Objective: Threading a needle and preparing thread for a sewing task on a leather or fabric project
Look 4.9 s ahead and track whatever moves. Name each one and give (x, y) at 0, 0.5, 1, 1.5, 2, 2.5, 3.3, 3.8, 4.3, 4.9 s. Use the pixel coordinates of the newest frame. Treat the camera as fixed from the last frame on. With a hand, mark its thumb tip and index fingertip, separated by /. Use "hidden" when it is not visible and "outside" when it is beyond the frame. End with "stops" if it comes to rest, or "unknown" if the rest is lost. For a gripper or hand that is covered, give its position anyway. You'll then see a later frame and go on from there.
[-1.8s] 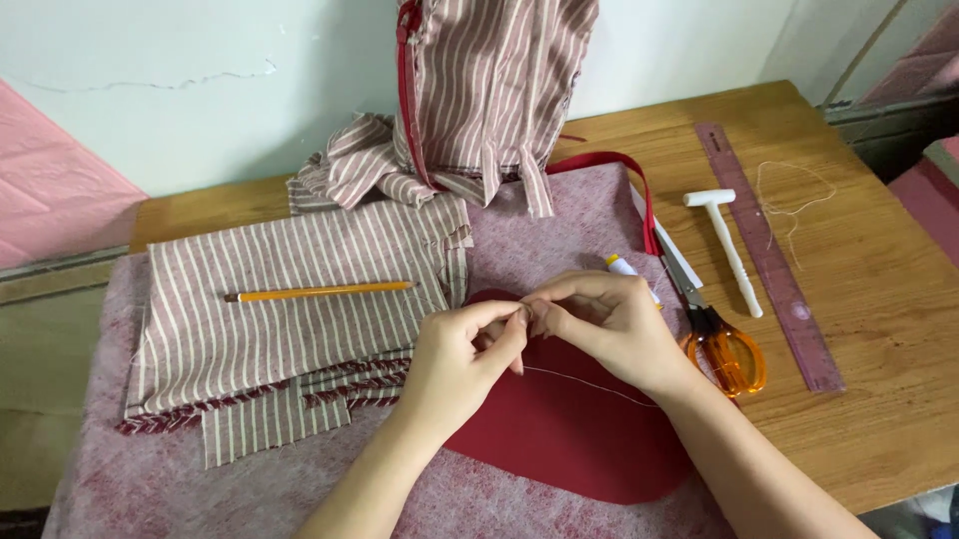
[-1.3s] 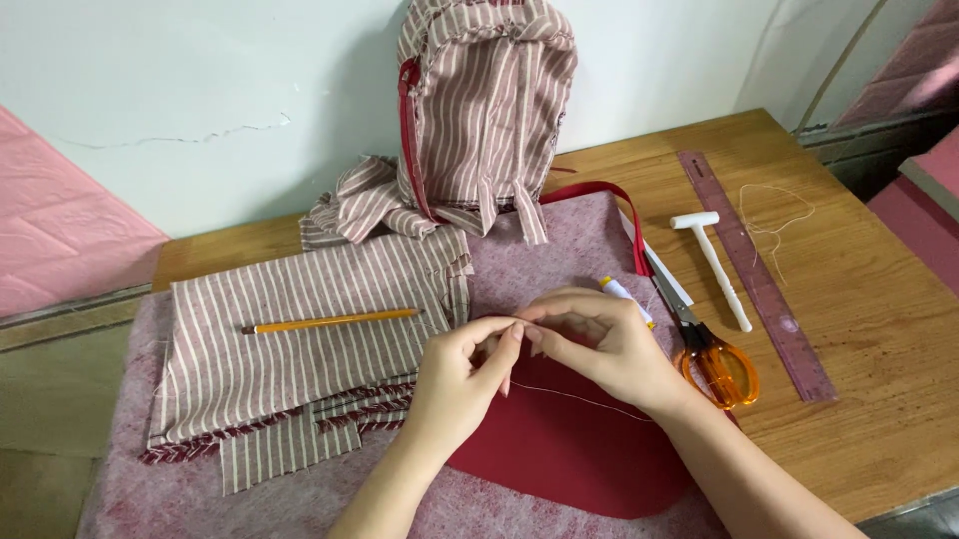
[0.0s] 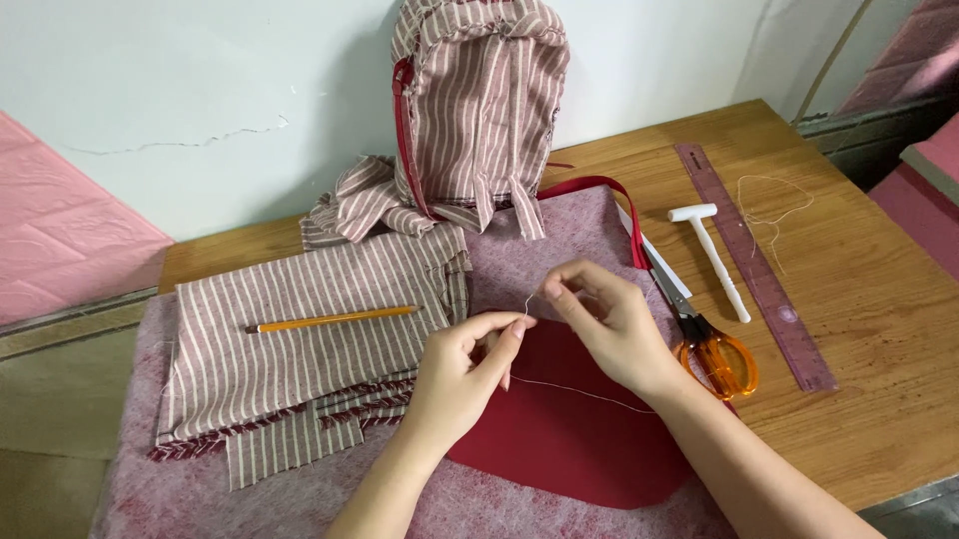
dark red rounded leather piece: (572, 421) (572, 421) (572, 421) (572, 421) (572, 421) (572, 421) (768, 220) (890, 75) (736, 296) (631, 446)
white sewing thread: (566, 388) (569, 389) (566, 388) (567, 389) (565, 389) (548, 405) (577, 340) (509, 333) (501, 332) (469, 322)
left hand: (523, 329)/(537, 324) (522, 331)/(534, 321) (521, 331)/(529, 322) (523, 333)/(532, 329) (523, 330)/(530, 320) (486, 306)/(497, 299) (434, 284)/(441, 279) (425, 273)/(433, 269) (416, 270)/(427, 267) (431, 273)/(441, 268)
right hand: (550, 292)/(545, 295) (539, 300)/(535, 303) (542, 296)/(538, 310) (535, 304)/(535, 323) (547, 294)/(550, 316) (585, 397)/(575, 335) (773, 123)/(722, 92) outside/(935, 66) unknown

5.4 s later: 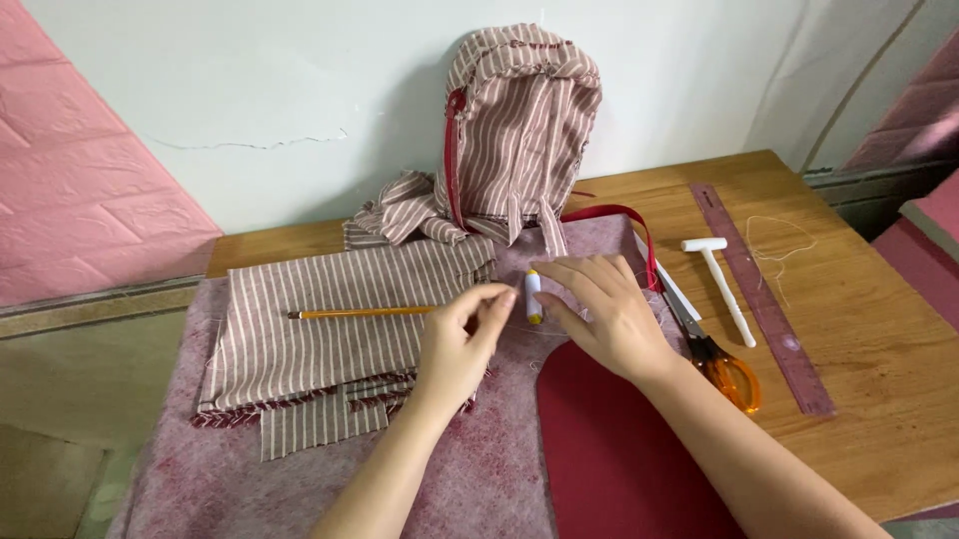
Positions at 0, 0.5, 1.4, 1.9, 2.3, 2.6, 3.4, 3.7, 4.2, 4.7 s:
white sewing thread: (524, 332) (542, 324) (566, 446) (629, 465) (605, 452) (522, 445) (502, 416) (506, 423) (429, 519) (508, 423)
large mottled pink leather sheet: (479, 434) (479, 434) (479, 434) (465, 433) (484, 468) (472, 483) (472, 483) (472, 483) (456, 476) (468, 456)
left hand: (513, 298)/(516, 292) (524, 315)/(532, 308) (478, 495)/(482, 467) (345, 466)/(359, 445) (338, 477)/(347, 470) (410, 483)/(411, 474) (400, 472)/(401, 463) (399, 484)/(402, 469) (405, 486)/(404, 469) (410, 492)/(408, 473)
right hand: (539, 299)/(536, 270) (544, 300)/(534, 291) outside (710, 473)/(685, 453) (723, 524)/(687, 505) outside outside outside outside outside/(951, 538)

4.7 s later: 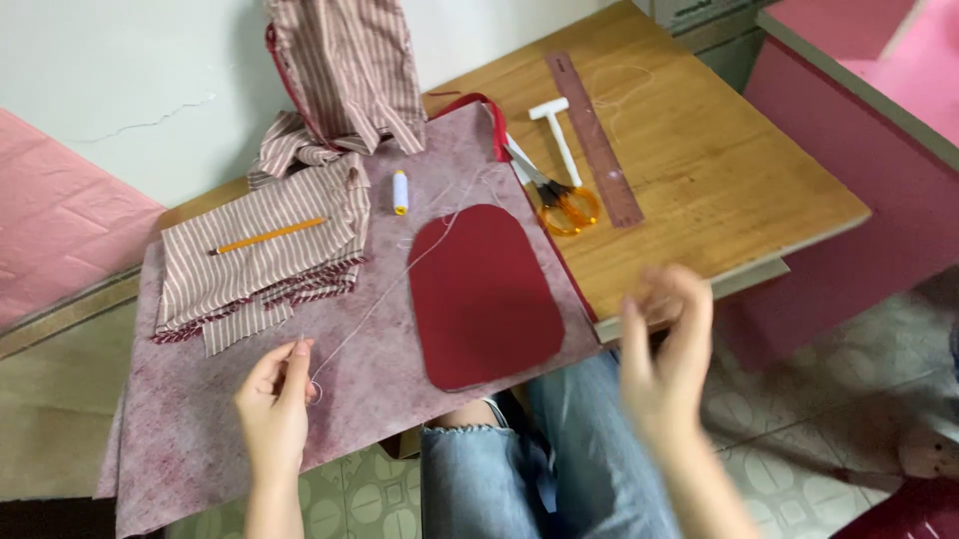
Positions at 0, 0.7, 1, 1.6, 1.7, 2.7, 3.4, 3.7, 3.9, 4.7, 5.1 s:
dark red rounded leather piece: (482, 296) (479, 323) (645, 312) (614, 245) (601, 247) (568, 248) (593, 261) (596, 245) (509, 259) (492, 287) (492, 287)
white sewing thread: (387, 295) (382, 293) (381, 297) (384, 294) (385, 294) (362, 324) (371, 307) (374, 308) (368, 313) (386, 285) (420, 179)
left hand: (303, 351)/(308, 342) (303, 354)/(313, 346) (306, 355)/(313, 348) (302, 353)/(307, 344) (302, 352)/(304, 345) (302, 352)/(308, 346) (306, 352)/(311, 346) (305, 354)/(313, 345) (290, 342)/(306, 333) (403, 177)/(414, 177) (415, 182)/(424, 177)
right hand: (632, 302)/(650, 279) (517, 407)/(484, 362) (702, 337)/(694, 330) (671, 311)/(676, 284) (662, 309)/(661, 285) (636, 303)/(631, 289) (651, 315)/(657, 286) (649, 297)/(661, 293) (558, 319)/(535, 288) (444, 150)/(425, 133) (418, 161)/(402, 148)

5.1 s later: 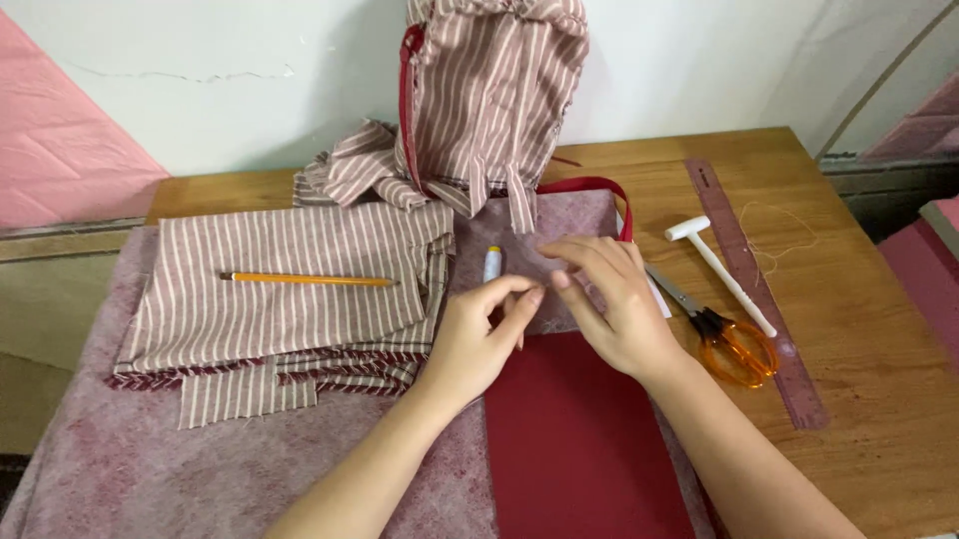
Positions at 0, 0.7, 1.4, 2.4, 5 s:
white sewing thread: (545, 290) (539, 286) (556, 269) (541, 270) hidden
left hand: (541, 296)/(550, 287) (535, 292)/(546, 284) (532, 288)/(541, 281) (526, 282)/(531, 277) (512, 288)/(508, 294)
right hand: (557, 275)/(542, 252) (544, 283)/(540, 263) (586, 247)/(581, 251) (559, 265)/(552, 263) (539, 278)/(540, 280)

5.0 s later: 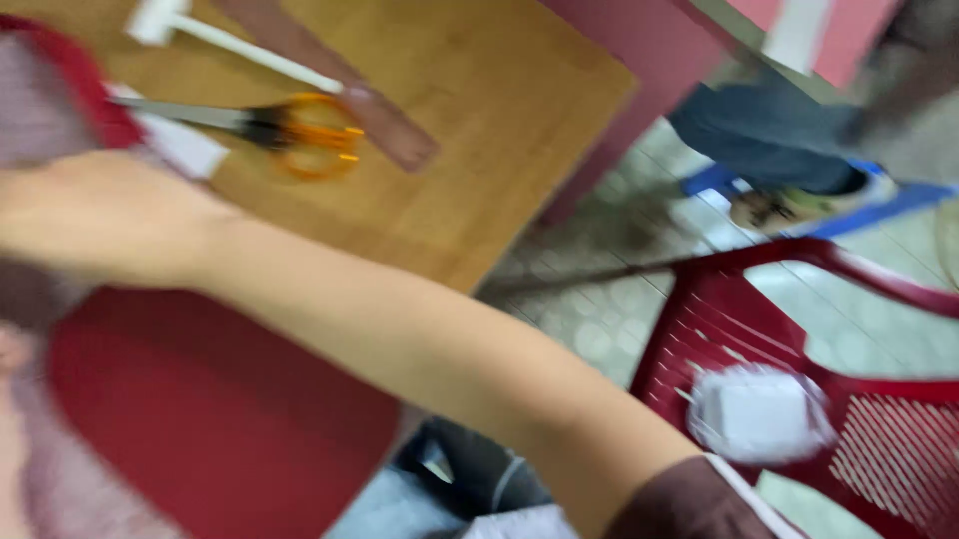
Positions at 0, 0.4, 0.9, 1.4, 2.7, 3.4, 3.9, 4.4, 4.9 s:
left hand: (37, 275)/(44, 285) outside/(1, 280) outside outside outside outside outside outside outside
right hand: (25, 244)/(27, 246) outside outside outside outside outside outside outside outside

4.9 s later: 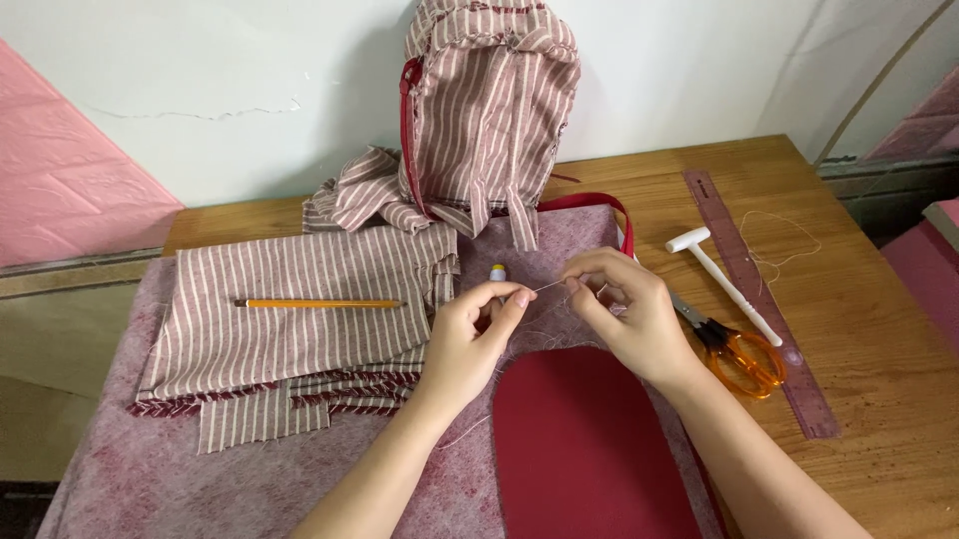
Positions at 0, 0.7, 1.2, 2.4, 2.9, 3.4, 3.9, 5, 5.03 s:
white sewing thread: (548, 286) (557, 280) (564, 274) (570, 224) (562, 220) (553, 219) (553, 219) (541, 231) (540, 230)
left hand: (528, 297)/(533, 291) (534, 306)/(533, 299) (531, 306)/(531, 298) (366, 236)/(373, 227) (336, 229)/(342, 229) (309, 224)/(314, 224) (300, 223)/(308, 226) (281, 226)/(297, 219) (283, 225)/(296, 222)
right hand: (574, 284)/(563, 277) (590, 266)/(581, 259) (605, 255)/(596, 247) (771, 203)/(764, 204) (779, 206)/(777, 205) (782, 206)/(777, 204) (781, 201)/(779, 202) (795, 213)/(785, 213) (794, 214)/(788, 215)

